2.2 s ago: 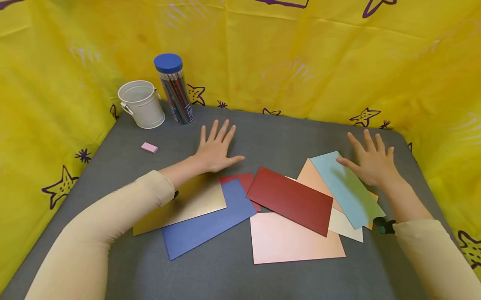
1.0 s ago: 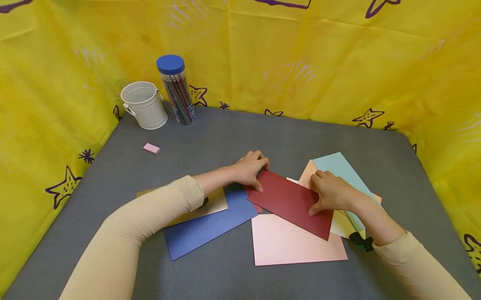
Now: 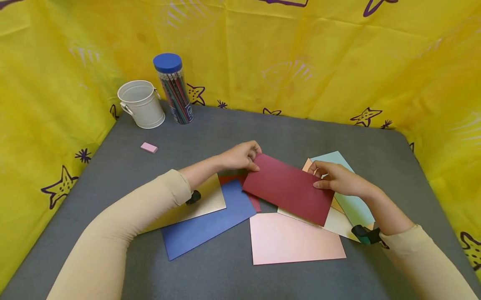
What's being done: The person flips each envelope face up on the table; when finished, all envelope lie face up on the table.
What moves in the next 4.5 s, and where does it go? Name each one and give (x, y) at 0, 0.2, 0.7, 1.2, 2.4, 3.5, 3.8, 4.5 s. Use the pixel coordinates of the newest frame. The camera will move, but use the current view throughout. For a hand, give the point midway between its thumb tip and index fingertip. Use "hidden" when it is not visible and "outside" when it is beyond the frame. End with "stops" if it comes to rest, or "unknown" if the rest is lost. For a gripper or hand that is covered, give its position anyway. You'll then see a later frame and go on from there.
dark red envelope: (289, 187) (288, 179) (274, 155) (267, 141) (253, 122) (245, 124) stops
left hand: (258, 163) (250, 162) (233, 146) (225, 136) (216, 121) (210, 125) (210, 124) (214, 124)
right hand: (311, 183) (310, 176) (312, 155) (303, 148) (284, 130) (274, 133) (274, 132) (264, 130)

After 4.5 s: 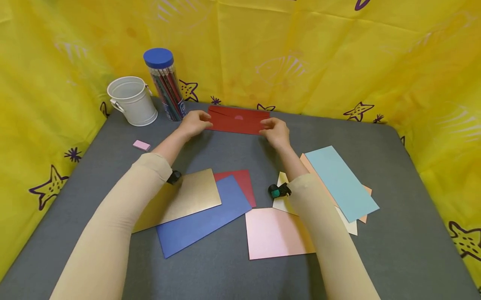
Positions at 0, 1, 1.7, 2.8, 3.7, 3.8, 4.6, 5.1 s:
gold envelope: (177, 200) (177, 200) (174, 199) (219, 165) (243, 148) (243, 146) (241, 129) (237, 130)
left hand: (207, 120) (197, 175) (196, 179) (199, 154) (203, 142) (203, 141) (200, 124) (196, 126)
right hand: (258, 126) (206, 171) (207, 179) (249, 150) (276, 136) (277, 135) (282, 122) (271, 133)

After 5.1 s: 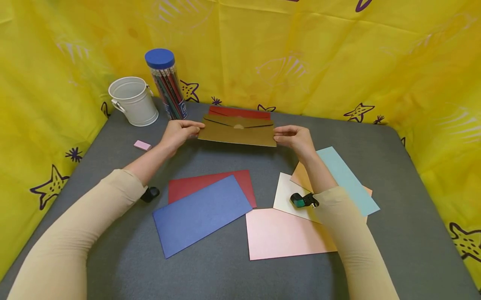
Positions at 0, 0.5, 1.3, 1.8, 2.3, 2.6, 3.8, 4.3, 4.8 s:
left hand: (197, 126) (199, 131) (201, 134) (201, 134) (201, 131) (212, 136) (218, 185) stops
right hand: (272, 134) (271, 135) (270, 137) (269, 137) (265, 136) (258, 138) (230, 186) (230, 188) (235, 186)

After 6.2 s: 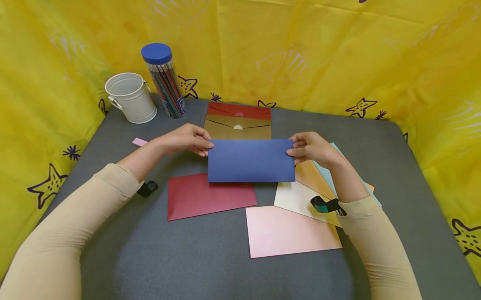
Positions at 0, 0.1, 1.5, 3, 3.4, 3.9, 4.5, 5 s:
dark blue envelope: (251, 160) (251, 156) (239, 139) stops
left hand: (208, 146) (207, 146) (199, 137) (197, 141) (199, 139) (229, 165) (227, 179) (225, 180)
right hand: (286, 149) (288, 147) (275, 147) (269, 149) (267, 147) (251, 159) (243, 177) (244, 179)

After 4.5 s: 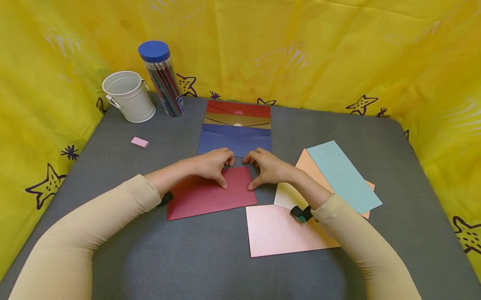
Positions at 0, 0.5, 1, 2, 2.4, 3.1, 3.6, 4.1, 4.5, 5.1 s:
dark red envelope: (211, 193) (211, 192) (213, 187) (247, 156) (251, 145) (245, 134) (239, 142) (235, 151) stops
left hand: (226, 178) (224, 179) (226, 172) (207, 142) (207, 136) (203, 128) (198, 138) (195, 148) stops
right hand: (243, 176) (243, 178) (242, 168) (282, 142) (289, 137) (285, 132) (277, 143) (271, 153) stops

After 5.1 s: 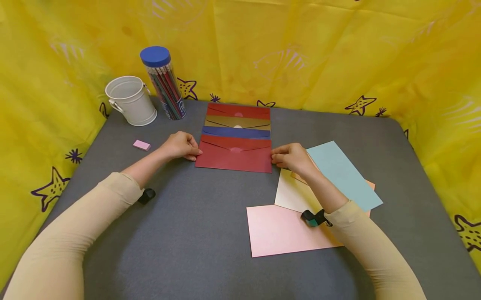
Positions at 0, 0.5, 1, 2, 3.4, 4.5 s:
light blue envelope: (344, 178) (344, 178) (344, 178) (344, 178) (330, 170) (316, 138)
left hand: (196, 153) (197, 139) (262, 139) (327, 173) (299, 155) (271, 131)
right hand: (269, 156) (278, 149) (327, 149) (345, 161) (331, 151) (353, 142)

